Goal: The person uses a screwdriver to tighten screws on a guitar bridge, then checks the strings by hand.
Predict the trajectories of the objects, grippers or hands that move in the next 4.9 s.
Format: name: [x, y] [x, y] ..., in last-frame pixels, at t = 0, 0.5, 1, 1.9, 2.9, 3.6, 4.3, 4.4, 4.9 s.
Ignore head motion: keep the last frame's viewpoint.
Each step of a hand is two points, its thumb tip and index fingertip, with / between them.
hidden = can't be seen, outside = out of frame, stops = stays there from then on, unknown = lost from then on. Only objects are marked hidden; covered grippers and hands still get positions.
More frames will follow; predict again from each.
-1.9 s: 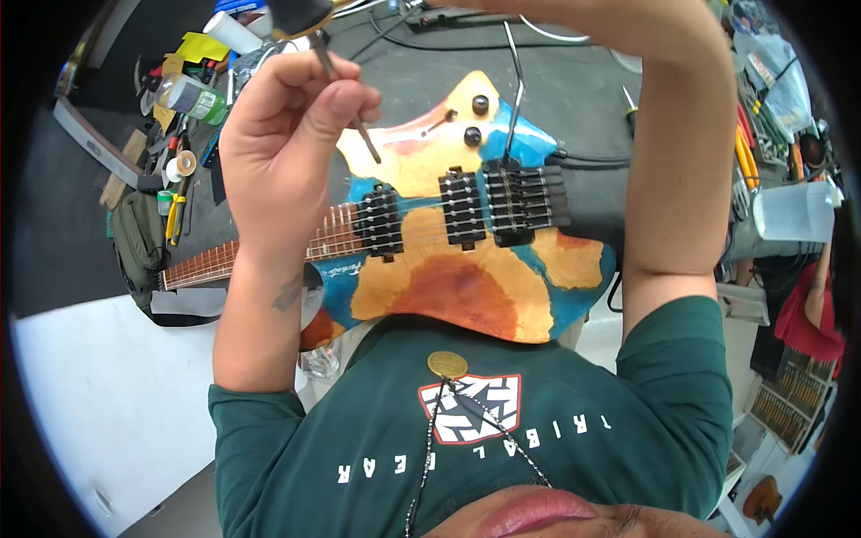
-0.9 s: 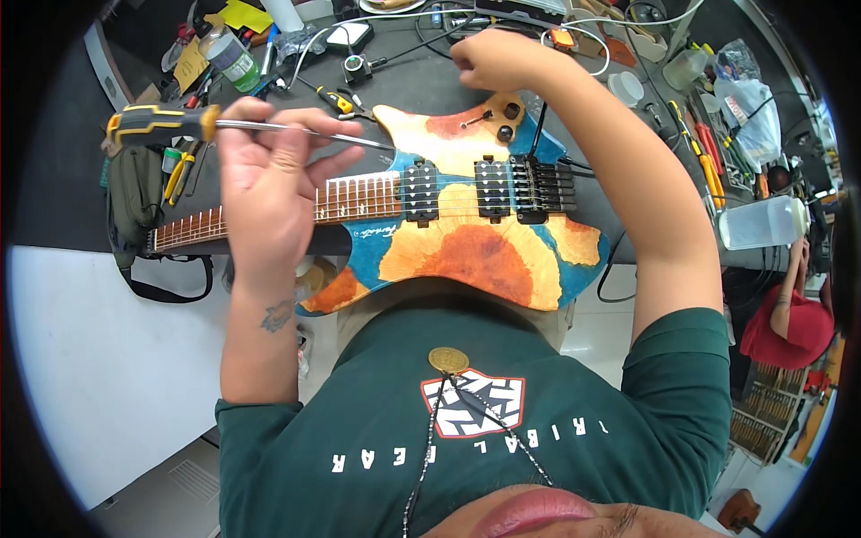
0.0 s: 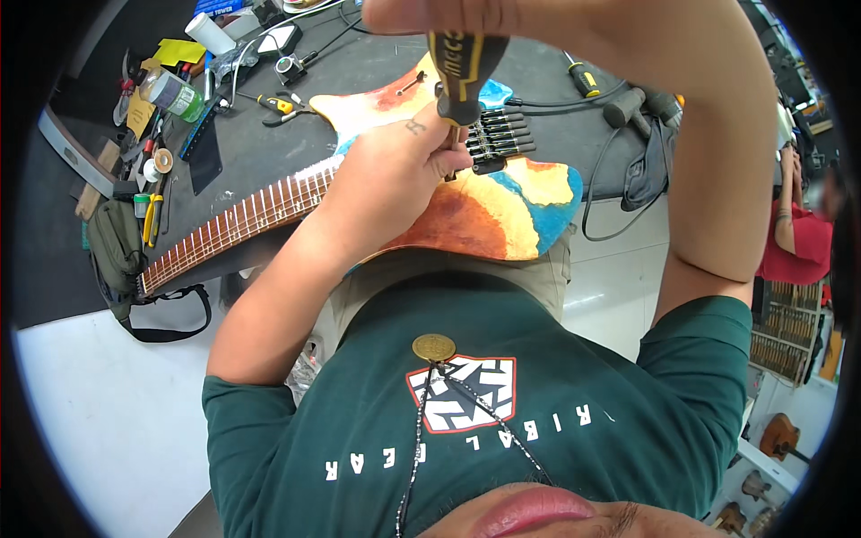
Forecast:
large black and yellow screwdriver: [461, 81] [489, 73] [480, 96] [486, 80] [486, 90] [492, 89] [494, 71] [489, 67] [488, 76]
left hand: [450, 149]/[450, 141] [459, 148]/[477, 128] [472, 142]/[489, 123] [489, 130]/[489, 133] [493, 143]/[489, 130] [494, 161]/[480, 148] [484, 154]/[479, 138] [472, 162]/[478, 142] [470, 148]/[470, 140]
right hand: [421, 5]/[509, 36] [490, 147]/[531, 90] [483, 149]/[497, 86] [466, 68]/[489, 6] [523, 136]/[450, 59] [503, 154]/[406, 39] [465, 133]/[469, 14] [462, 112]/[475, 29] [453, 123]/[455, 66]

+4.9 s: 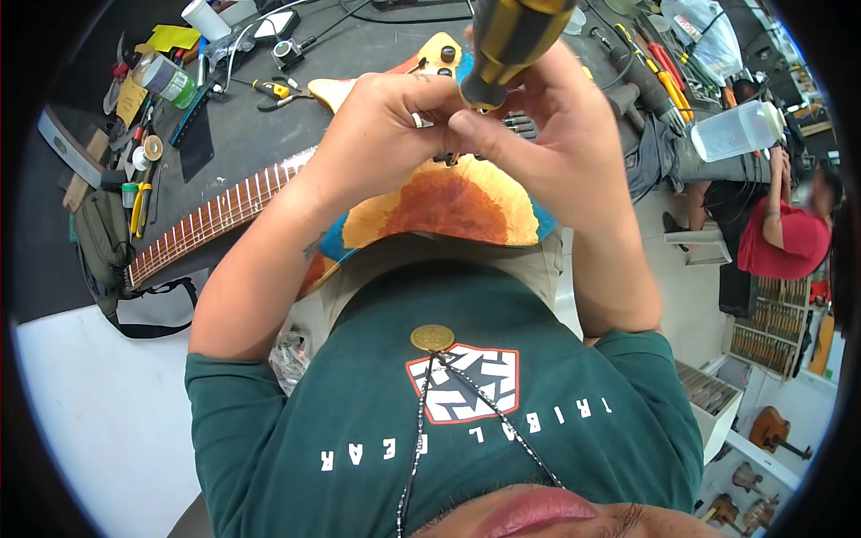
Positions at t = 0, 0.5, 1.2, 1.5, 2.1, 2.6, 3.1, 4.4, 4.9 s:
large black and yellow screwdriver: [498, 61] [533, 66] [493, 55] [524, 58] [514, 67] [531, 61] [533, 63] [535, 70] [522, 71]
left hand: [475, 132]/[475, 124] [431, 155]/[440, 103] [435, 154]/[449, 100] [439, 153]/[444, 110] [433, 158]/[423, 123] [432, 155]/[434, 112] [432, 155]/[428, 118] [435, 158]/[422, 126] [441, 154]/[424, 126]
right hand: [466, 103]/[469, 48] [481, 126]/[483, 87] [470, 108]/[477, 39] [470, 130]/[463, 86] [468, 138]/[458, 101] [470, 127]/[468, 105] [454, 128]/[458, 108] [461, 135]/[456, 112] [456, 140]/[450, 120]

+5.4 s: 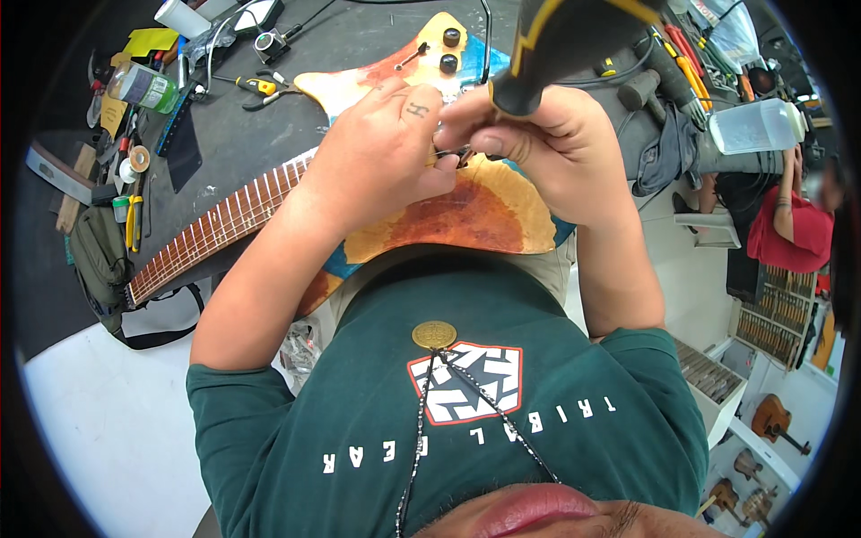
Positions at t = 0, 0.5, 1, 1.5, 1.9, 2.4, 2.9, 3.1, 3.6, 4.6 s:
large black and yellow screwdriver: [538, 61] [518, 57] [516, 70] [529, 70] [538, 65] [575, 71] [572, 82] [552, 67] [561, 51] [518, 59]
left hand: [440, 155]/[427, 123] [443, 156]/[428, 122] [440, 157]/[425, 123] [447, 153]/[425, 122] [444, 155]/[425, 123] [443, 157]/[431, 122] [444, 158]/[430, 122] [445, 157]/[426, 120] [428, 159]/[432, 103] [451, 139]/[477, 114]
right hand: [466, 138]/[459, 126] [467, 134]/[458, 112] [459, 150]/[452, 121] [458, 150]/[456, 124] [465, 142]/[463, 118] [475, 154]/[466, 134] [471, 154]/[464, 142] [461, 147]/[460, 116] [468, 143]/[467, 105] [471, 142]/[455, 116]

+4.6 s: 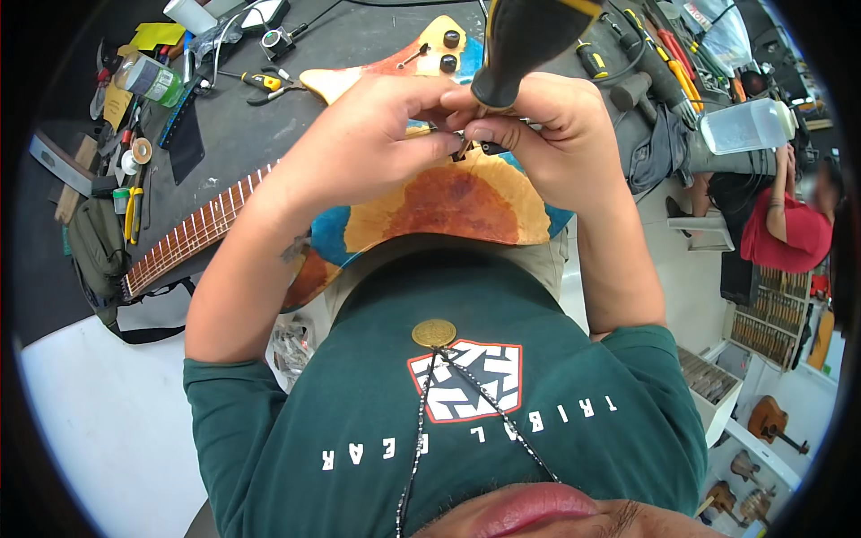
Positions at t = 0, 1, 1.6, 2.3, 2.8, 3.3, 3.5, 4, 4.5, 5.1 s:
large black and yellow screwdriver: [511, 56] [497, 66] [489, 51] [498, 48] [499, 48] outside [499, 64] [506, 65] [516, 53] [549, 48]
left hand: [448, 132]/[473, 108] [482, 137]/[492, 128] [481, 124]/[494, 98] [497, 122]/[502, 112] [496, 106]/[505, 83] [513, 146]/[496, 111] [509, 148]/[486, 123] [442, 149]/[444, 83] [448, 145]/[443, 97] [435, 149]/[429, 65]
right hand: [467, 133]/[453, 107] [587, 82]/[500, 12] [590, 64]/outside [582, 68]/[486, 6] [590, 69]/[499, 8] [579, 76]/[489, 14] [582, 84]/[494, 22] [567, 88]/[484, 35] [585, 58]/outside [587, 59]/outside

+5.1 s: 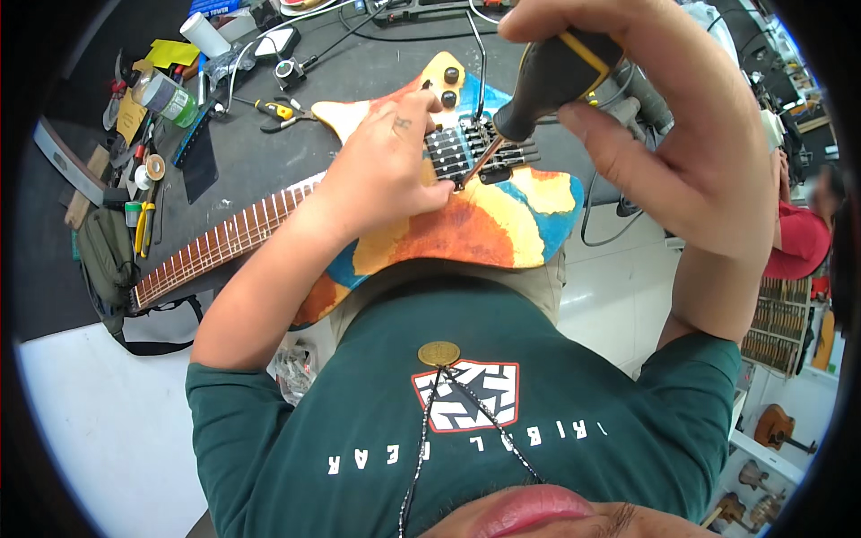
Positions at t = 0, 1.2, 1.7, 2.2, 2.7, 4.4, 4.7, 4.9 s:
large black and yellow screwdriver: [538, 94] [560, 66] [569, 71] [573, 75] [583, 79] [571, 95] stops
left hand: [441, 179]/[436, 100] [444, 191]/[448, 135] [435, 190]/[435, 132] stops
right hand: [572, 101]/[514, 37] [561, 125]/[611, 5] [568, 130]/[617, 33] [582, 125]/[621, 40] [596, 116]/[627, 42] [480, 174]/[472, 131] stops

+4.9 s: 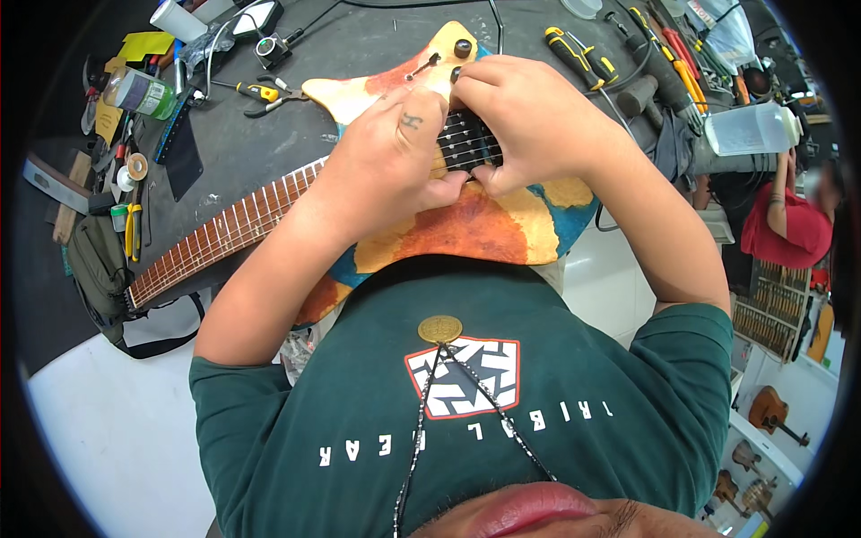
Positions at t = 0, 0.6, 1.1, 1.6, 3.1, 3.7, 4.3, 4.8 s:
large black and yellow screwdriver: [585, 71] [585, 71] [585, 71] [585, 71] [528, 73] [513, 79] [506, 70] [496, 77]
right hand: [488, 159]/[484, 110] [486, 159]/[485, 110] [485, 160]/[487, 110] [600, 52]/[603, 33] [643, 108]/[635, 44] [599, 39]/outside [486, 117]/[473, 50] [487, 145]/[473, 103]

